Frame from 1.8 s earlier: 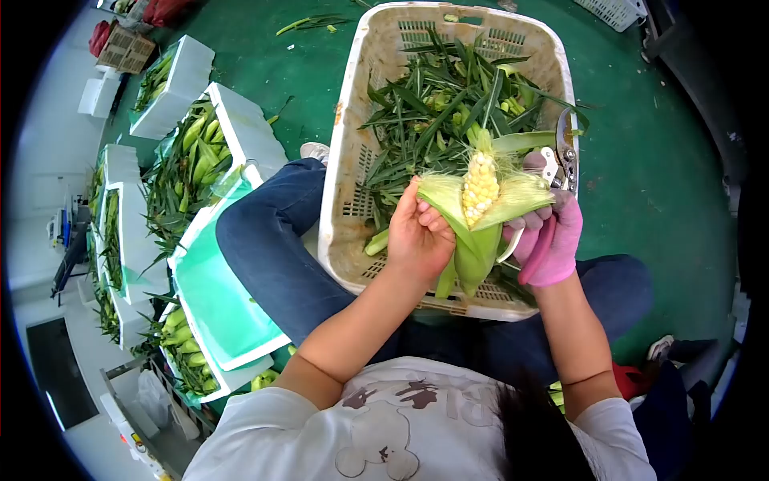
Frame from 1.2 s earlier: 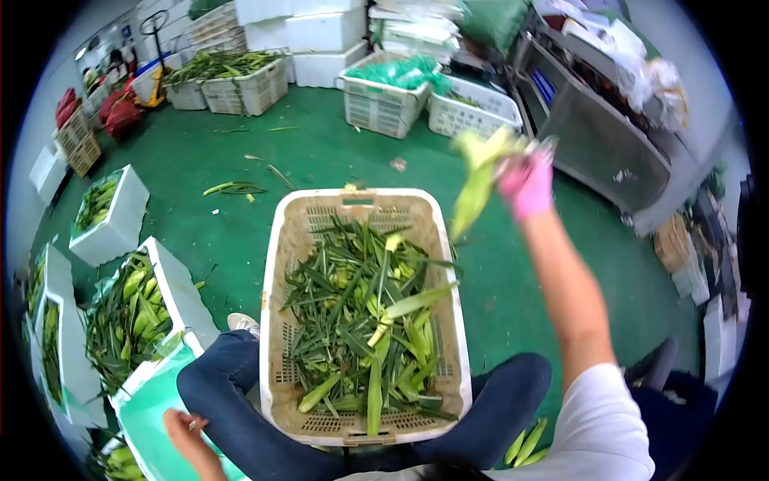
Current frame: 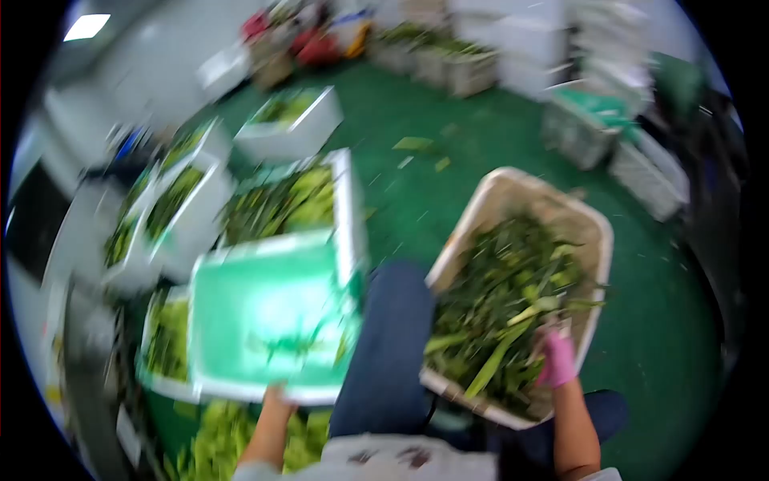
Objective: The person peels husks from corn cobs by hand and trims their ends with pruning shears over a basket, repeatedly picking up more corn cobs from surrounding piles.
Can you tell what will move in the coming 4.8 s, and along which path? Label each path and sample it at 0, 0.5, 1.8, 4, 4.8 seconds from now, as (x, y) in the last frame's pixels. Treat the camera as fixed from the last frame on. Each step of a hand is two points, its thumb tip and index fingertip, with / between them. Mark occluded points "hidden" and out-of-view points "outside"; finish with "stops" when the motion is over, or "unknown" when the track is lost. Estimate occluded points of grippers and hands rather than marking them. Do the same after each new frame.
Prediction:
pruning shears with pink and white handles: (554, 331) (560, 333) (563, 339) (567, 352) (536, 313)
empty foam box with green liner: (272, 319) (238, 267) (485, 105) stops
foam box full of leafy corn: (292, 207) (292, 207) (289, 223) hidden (334, 267)
green corn cob: hidden hidden hidden (521, 300) (522, 276)
left hand: (285, 372)/(294, 366) (233, 390)/(224, 377) (344, 214)/(340, 212) (513, 283)/(538, 292) (519, 300)/(514, 267)
right hand: (547, 331)/(544, 325) (553, 339)/(548, 331) (557, 331)/(553, 331) (556, 367)/(560, 348) (523, 321)/(537, 302)

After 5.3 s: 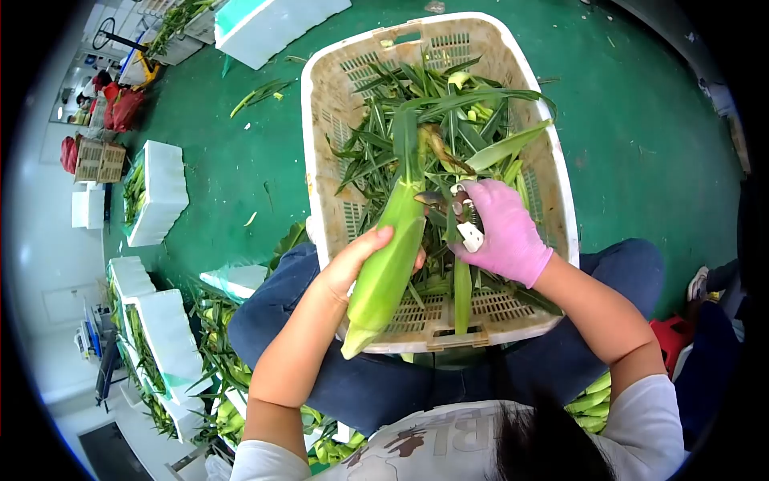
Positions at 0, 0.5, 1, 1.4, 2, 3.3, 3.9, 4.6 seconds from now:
pruning shears with pink and white handles: (460, 216) (465, 219) (465, 223) (465, 229) (469, 233) (441, 260) (482, 211) (470, 214)
green corn cob: (387, 265) (394, 247) (398, 263) (394, 265) (398, 240) (339, 205) (345, 207) (391, 215)
left hand: (389, 226)/(421, 227) (389, 214)/(399, 201) (394, 224)/(417, 223) (394, 225)/(421, 228) (408, 232)/(397, 201) (305, 194)/(320, 179) (296, 189)/(324, 182) (358, 180)/(402, 180)
right hand: (457, 244)/(465, 185) (457, 246)/(470, 190) (466, 247)/(469, 192) (468, 248)/(468, 190) (459, 261)/(459, 214) (430, 283)/(420, 264) (459, 232)/(459, 217) (453, 243)/(442, 218)

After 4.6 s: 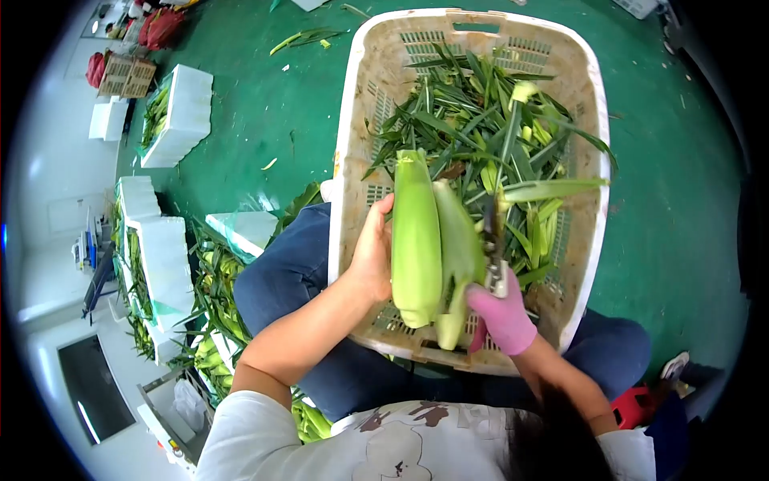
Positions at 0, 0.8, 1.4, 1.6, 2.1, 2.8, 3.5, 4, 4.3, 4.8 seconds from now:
pruning shears with pink and white handles: (495, 265) (452, 268) (546, 213) (596, 204) (503, 298) (542, 282) (540, 380) (546, 269) (553, 269) (575, 258)
white plastic basket of husks: (469, 190) (469, 190) (475, 197) (466, 195) (463, 207) (476, 187) stops
green corn cob: (416, 240) (270, 435) hidden hidden hidden hidden hidden hidden hidden hidden
long green corn cob: hidden hidden hidden hidden hidden (277, 382) (375, 301) (445, 271) (432, 237) (487, 262)
left hand: (391, 194)/(438, 203) (257, 438)/(266, 425) (384, 375)/(390, 367) (389, 368)/(393, 364) (390, 373)/(391, 368) (266, 386)/(265, 372) (395, 374)/(380, 296) (434, 291)/(441, 271) (434, 260)/(426, 230) (471, 298)/(483, 234)
right hand: (469, 291)/(466, 255) (459, 263)/(455, 249) (526, 221)/(543, 183) (582, 212)/(580, 195) (489, 294)/(494, 272) (557, 289)/(528, 260) (502, 422)/(537, 329) (530, 307)/(534, 255) (537, 303)/(523, 268) (561, 268)/(545, 268)

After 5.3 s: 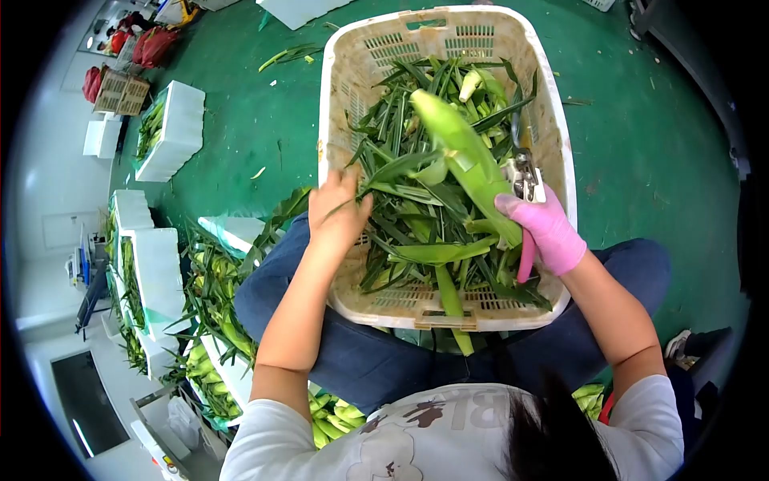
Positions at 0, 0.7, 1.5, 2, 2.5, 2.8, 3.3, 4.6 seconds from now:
pruning shears with pink and white handles: (524, 180) (511, 169) (505, 194) (526, 171) (492, 195) (433, 280) (412, 282) (502, 185)
long green corn cob: (469, 162) (416, 161) (445, 198) (467, 202) (246, 395) outside hidden hidden
plump green corn cob: hidden hidden hidden hidden hidden hidden (236, 320) (437, 188)
left hand: (364, 201)/(360, 175) (426, 207)/(417, 191) (437, 238)/(430, 215) (449, 247)/(432, 201) (246, 409)/(257, 391) outside (238, 313)/(240, 317) (420, 250)/(406, 197)
right hand: (502, 201)/(499, 179) (493, 202)/(501, 152) (501, 212)/(509, 196) (510, 189)/(504, 162) (506, 170)/(481, 185) (444, 250)/(426, 270) (426, 274)/(409, 282) (491, 214)/(498, 166)

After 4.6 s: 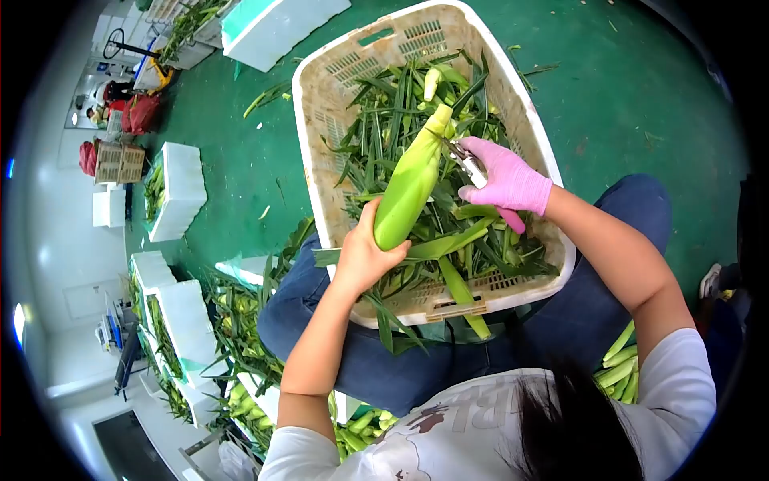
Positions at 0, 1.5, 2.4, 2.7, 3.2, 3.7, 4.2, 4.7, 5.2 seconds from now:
pruning shears with pink and white handles: (469, 164) (456, 177) (452, 189) (461, 193) (469, 219) (438, 232) (447, 249) (419, 283) (451, 181)
plump green corn cob: (410, 183) (355, 215) (395, 192) (397, 229) (394, 245) (243, 404) (255, 438) (338, 302) (398, 218)
left hand: (407, 244)/(383, 198) (316, 201)/(345, 176) (411, 219)/(383, 175) (407, 229)/(401, 191) (389, 260)/(424, 229) (271, 421)/(223, 377) (276, 433)/(235, 438) (344, 294)/(313, 283) (399, 232)/(383, 199)
right hand: (464, 193)/(462, 147) (445, 211)/(434, 184) (448, 223)/(444, 178) (462, 223)/(458, 192) (471, 253)/(443, 224) (446, 202)/(425, 220) (443, 224)/(434, 242) (400, 322)/(389, 295) (442, 216)/(428, 197)

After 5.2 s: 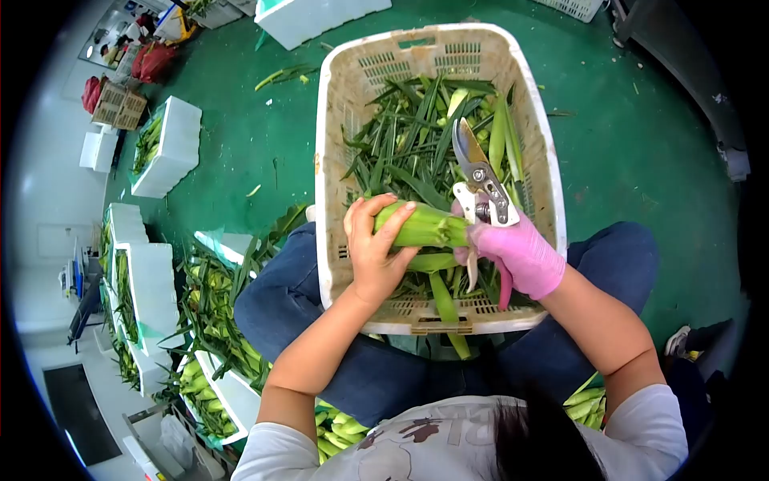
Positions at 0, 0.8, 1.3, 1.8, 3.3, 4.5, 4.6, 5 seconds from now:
pruning shears with pink and white handles: (485, 202) (479, 189) (478, 196) (472, 219) (435, 226) (442, 240) (435, 240) (435, 226)
plump green corn cob: (421, 226) (421, 216) (418, 223) (377, 206) (370, 212) (373, 218) stops
left hand: (411, 239)/(410, 203) (393, 198)/(403, 214) (424, 239)/(399, 172) (400, 198)/(378, 185) (389, 208)/(367, 191) (382, 205)/(375, 185) (380, 205)/(367, 186) (395, 211)/(380, 190)
right hand: (472, 233)/(457, 212) (460, 210)/(448, 190) (459, 220)/(445, 197) (442, 242)/(444, 192) (436, 250)/(439, 203) (434, 266)/(433, 222) (432, 262)/(432, 221) (431, 252)/(437, 216)

